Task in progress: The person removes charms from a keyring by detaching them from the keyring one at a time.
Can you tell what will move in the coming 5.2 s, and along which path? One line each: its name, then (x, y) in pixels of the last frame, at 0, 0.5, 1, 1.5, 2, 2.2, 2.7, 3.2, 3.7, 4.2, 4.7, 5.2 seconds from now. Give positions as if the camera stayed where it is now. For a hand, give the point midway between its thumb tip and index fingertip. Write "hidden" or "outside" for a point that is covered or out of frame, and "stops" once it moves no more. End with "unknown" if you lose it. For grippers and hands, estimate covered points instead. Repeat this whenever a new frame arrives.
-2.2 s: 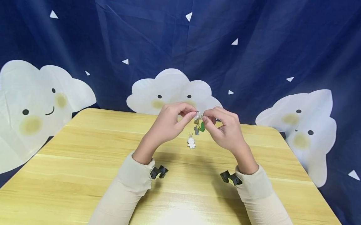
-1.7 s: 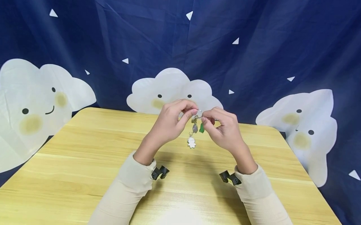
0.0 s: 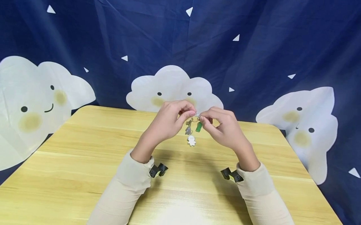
green charm: (199, 127) (196, 122) (198, 124) (201, 121) stops
gray shark charm: (188, 130) (188, 130) (190, 132) (194, 131) (195, 129) (197, 129) (196, 129) (195, 128) (193, 126) stops
left hand: (194, 114) (193, 115) (194, 115) (198, 121) (200, 119) (200, 119) (199, 119) (195, 118) (193, 116) (194, 115) (194, 110) (195, 109)
right hand: (200, 120) (200, 117) (199, 116) (202, 114) stops

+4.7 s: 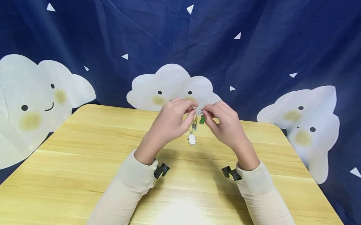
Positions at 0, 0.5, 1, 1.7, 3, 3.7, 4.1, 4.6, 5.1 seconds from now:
keyring with metal key: (197, 115) (198, 115) (198, 116) (198, 116) (192, 113) (187, 111) stops
green charm: (202, 119) (203, 120) (203, 121) (202, 122) (199, 122) (185, 142) (183, 144) (183, 140) (183, 139)
gray shark charm: (194, 126) (192, 125) (194, 127) (195, 126) (190, 123) (183, 122) stops
left hand: (195, 109) (195, 108) (195, 109) (194, 109) (189, 105) (186, 103) stops
right hand: (203, 112) (203, 113) (202, 113) (201, 114) (198, 117) (184, 138) (181, 140) (182, 135) (184, 133)

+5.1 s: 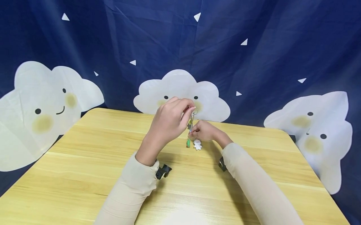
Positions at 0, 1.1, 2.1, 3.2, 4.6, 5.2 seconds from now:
keyring with metal key: (192, 116) (193, 117) (198, 118) (205, 123) stops
gray shark charm: (190, 127) (191, 127) (194, 130) (202, 136) (200, 132) (206, 130)
left hand: (192, 108) (192, 109) (197, 112) (202, 120) (200, 115) (203, 116)
right hand: (190, 137) (197, 124) (201, 118) (211, 122) (205, 122) (210, 120)

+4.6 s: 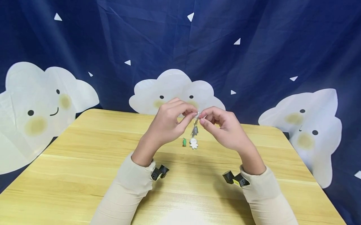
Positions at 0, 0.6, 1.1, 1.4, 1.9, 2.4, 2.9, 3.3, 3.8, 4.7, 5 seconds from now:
gray shark charm: (195, 131) (200, 128) (197, 129) (198, 131) (197, 129) (201, 130) (202, 131) (203, 132) (203, 132) (205, 135) (205, 130)

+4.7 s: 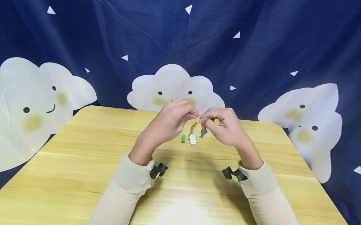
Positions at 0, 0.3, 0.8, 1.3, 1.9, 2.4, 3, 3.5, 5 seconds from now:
gray shark charm: (204, 132) (203, 127) (204, 126) (202, 127) (200, 128) (201, 125) (200, 127) (201, 127) (202, 124)
right hand: (202, 123) (204, 118) (203, 117) (201, 119) (200, 120) (202, 116) (200, 118) (200, 118) (203, 114)

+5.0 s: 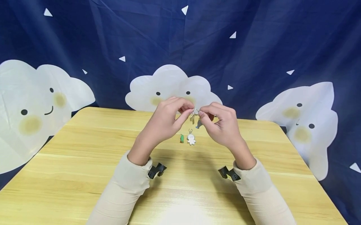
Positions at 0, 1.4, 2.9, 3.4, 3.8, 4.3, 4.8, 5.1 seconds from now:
keyring with metal key: (194, 116) (190, 119) (180, 125) (172, 129) (166, 144) (163, 150) (166, 144) (168, 141)
gray shark charm: (199, 124) (195, 126) (191, 125) (188, 127) (182, 143) (175, 151) (175, 145) (174, 144)
left hand: (191, 110) (189, 113) (182, 118) (165, 123) (160, 140) (158, 145) unknown
right hand: (200, 114) (196, 116) (191, 117) (187, 122) (181, 141) (174, 146) (176, 138) (176, 137)

